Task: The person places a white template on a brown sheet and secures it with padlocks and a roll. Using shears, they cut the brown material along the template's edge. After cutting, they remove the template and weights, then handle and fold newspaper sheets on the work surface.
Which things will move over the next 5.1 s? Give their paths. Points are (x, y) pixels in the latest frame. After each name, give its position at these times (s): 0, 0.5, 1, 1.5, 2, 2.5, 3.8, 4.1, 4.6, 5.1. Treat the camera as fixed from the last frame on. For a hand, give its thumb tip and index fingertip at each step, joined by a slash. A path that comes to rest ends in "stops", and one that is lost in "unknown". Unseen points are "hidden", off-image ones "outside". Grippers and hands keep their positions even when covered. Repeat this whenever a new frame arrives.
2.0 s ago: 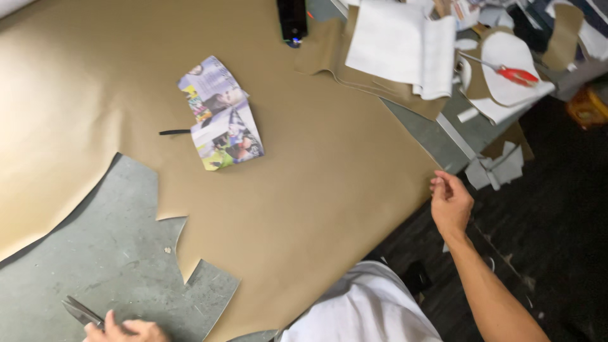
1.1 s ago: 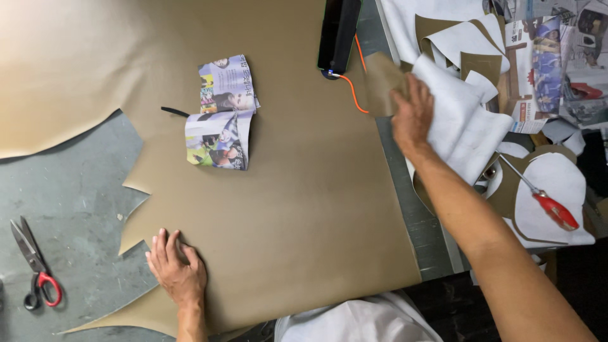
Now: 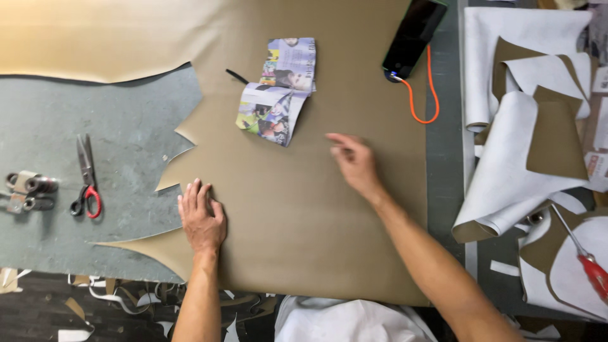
large brown leather sheet: (309, 166) (309, 166) (309, 166) (309, 166) (309, 166) (323, 144) (308, 153) stops
black phone on a stand: (414, 38) (414, 38) (414, 38) (414, 38) (422, 25) (417, 13) (422, 36) (422, 36) (422, 36) hidden
pointed newspaper template with soccer photo: (278, 91) (278, 91) (278, 91) (278, 91) (278, 91) (278, 91) (278, 91) (286, 73) (331, 192) (352, 261)
left hand: (212, 200)/(207, 184) (212, 204)/(206, 187) (212, 204)/(205, 188) (215, 199)/(208, 182) (213, 198)/(206, 178) (235, 132)/(225, 107) (247, 94)/(239, 71) (236, 93)/(227, 78) (268, 221)/(265, 187) (337, 290)/(336, 265)
right hand: (335, 148)/(331, 137) (288, 151)/(287, 134) (346, 133)/(347, 113) (384, 83)/(432, 46) (390, 68)/(438, 39) (382, 53)/(424, 20) (340, 76)/(333, 47) (310, 66)/(301, 55) (363, 174)/(359, 174) (378, 221)/(364, 210)

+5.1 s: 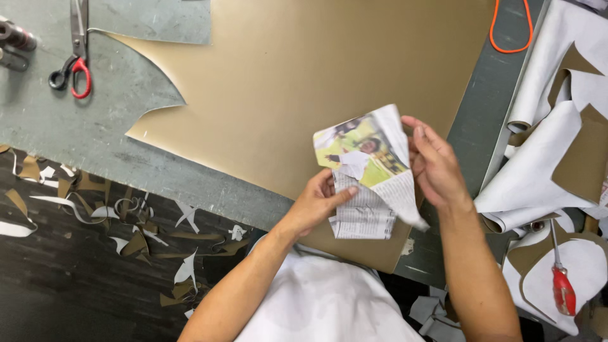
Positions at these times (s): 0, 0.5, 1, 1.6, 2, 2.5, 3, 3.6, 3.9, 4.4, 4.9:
pointed newspaper template with soccer photo: (369, 171) (318, 173) (306, 133) (310, 127) stops
left hand: (351, 189)/(353, 169) (276, 140)/(254, 122) (236, 102)/(209, 82) (229, 107)/(222, 89) (237, 108)/(221, 89) (243, 108)/(225, 88) (223, 105)/(227, 88) (244, 103)/(229, 86) (239, 104)/(227, 86) stops
right hand: (417, 131)/(400, 121) (366, 209)/(356, 186) (398, 177)/(399, 163) (422, 176)/(443, 166) (419, 179)/(444, 170) (417, 188)/(444, 174) (419, 188)/(446, 174) (420, 189)/(446, 173) (419, 188)/(445, 172) (421, 186)/(447, 170) (420, 182)/(445, 165)

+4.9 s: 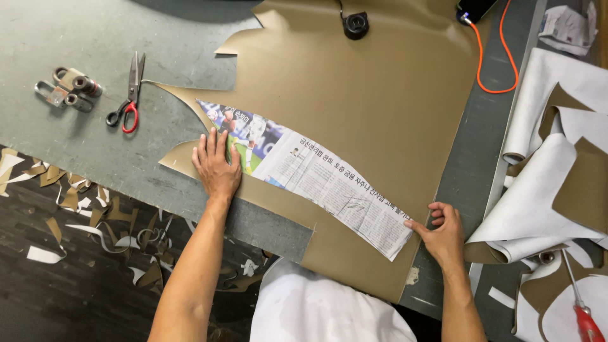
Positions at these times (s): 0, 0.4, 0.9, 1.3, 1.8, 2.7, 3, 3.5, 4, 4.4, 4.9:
large brown leather sheet: (347, 100) (347, 100) (347, 100) (347, 100) (320, 81) (335, 96) (313, 81) (345, 85) (373, 101) (384, 105) (419, 112)
pointed newspaper template with soccer photo: (304, 169) (302, 168) (295, 162) (286, 154) (300, 165) (298, 127) (288, 117) (300, 109) (308, 106) (332, 119) (332, 119)
red-handled screwdriver: (583, 315) (583, 315) (583, 315) (583, 315) (583, 315) (583, 315) (583, 315) (583, 315) (583, 315) (583, 315) outside
left hand: (233, 147)/(223, 131) (232, 149)/(223, 132) (233, 153)/(222, 133) (253, 115)/(250, 94) (300, 70)/(304, 47) unknown
right hand: (406, 222)/(431, 206) (407, 221)/(432, 205) (403, 226)/(421, 213) (371, 232)/(390, 223) (370, 235)/(388, 229) (361, 207)/(380, 201) (359, 225)/(377, 219) (336, 244)/(360, 238) (357, 295)/(379, 288) outside outside

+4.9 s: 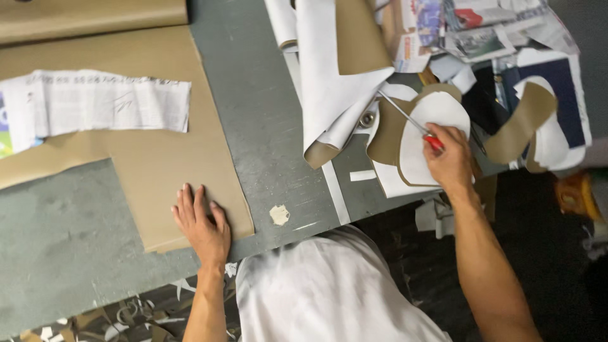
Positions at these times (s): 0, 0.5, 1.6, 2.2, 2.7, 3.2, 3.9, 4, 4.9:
large brown leather sheet: (105, 57) (135, 141) (87, 86) (99, 100) stops
pointed newspaper template with soccer photo: (67, 105) (67, 105) (67, 105) (79, 112) (268, 180) (420, 90) (424, 93) (426, 90) (473, 135)
red-handled screwdriver: (430, 140) (466, 117) stops
left hand: (211, 206)/(199, 189) (217, 203)/(202, 186) (184, 201)/(175, 189) (92, 132)/(65, 115) (238, 200)/(244, 191) (183, 204)/(164, 186) (186, 203)/(179, 186) (184, 203)/(178, 186) (180, 192)/(174, 172)
right hand: (427, 142)/(429, 124) (466, 126)/(469, 114) (264, 179)/(256, 170) (276, 188)/(276, 176) (295, 176)/(296, 175) (433, 98)/(468, 76) (446, 114)/(493, 94) (451, 115)/(500, 98) (505, 168)/(555, 158)

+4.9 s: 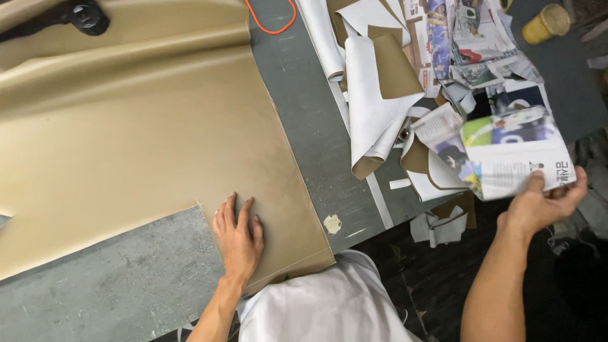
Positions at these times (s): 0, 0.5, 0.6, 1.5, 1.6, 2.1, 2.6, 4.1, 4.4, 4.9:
pointed newspaper template with soccer photo: (508, 154) (500, 135) (458, 144) (418, 126) stops
folded newspaper template with blue advert: (429, 40) (429, 40) (429, 40) (433, 28) (433, 30) (420, 28) (425, 26) (435, 29) (382, 35) (387, 40)
left hand: (255, 221)/(250, 201) (352, 178)/(336, 154) (377, 155)/(360, 128) (359, 181)/(347, 166) (358, 183)/(347, 168) (367, 177)/(358, 161) (364, 180)/(354, 165) (363, 177)/(353, 163) (369, 173)/(360, 159) (370, 174)/(360, 159)
right hand: (537, 179)/(578, 169) (530, 135)/(559, 114) (491, 135)/(503, 111) (439, 49)/(445, 35) (445, 47)/(452, 28) (434, 39)/(432, 36) (446, 34)/(444, 24) (492, 10)/(485, 8) (425, 56)/(420, 45) (427, 68)/(423, 56)

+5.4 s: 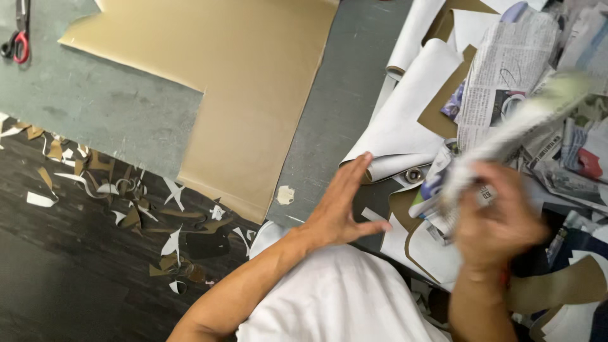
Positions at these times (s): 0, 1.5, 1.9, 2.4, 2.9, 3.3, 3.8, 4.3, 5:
newspaper template with golfer photo and clothing ads: (513, 133) (241, 138) (230, 145) (235, 163) (219, 172) (229, 87) (242, 105) stops
left hand: (380, 227)/(362, 157) (173, 170)/(177, 165) (155, 178)/(155, 169) (182, 248)/(167, 216) (141, 234)/(136, 223) (171, 177)/(178, 172) (210, 175)/(214, 178) (198, 183)/(180, 165) (234, 191)/(224, 168)
right hand: (465, 172)/(475, 161) (339, 145)/(354, 123) (307, 106)/(318, 84) (300, 103)/(298, 87) (301, 90)/(301, 85) (315, 7)/(310, 8) (248, 122)/(240, 87) (237, 194)/(227, 163) (243, 196)/(232, 161)

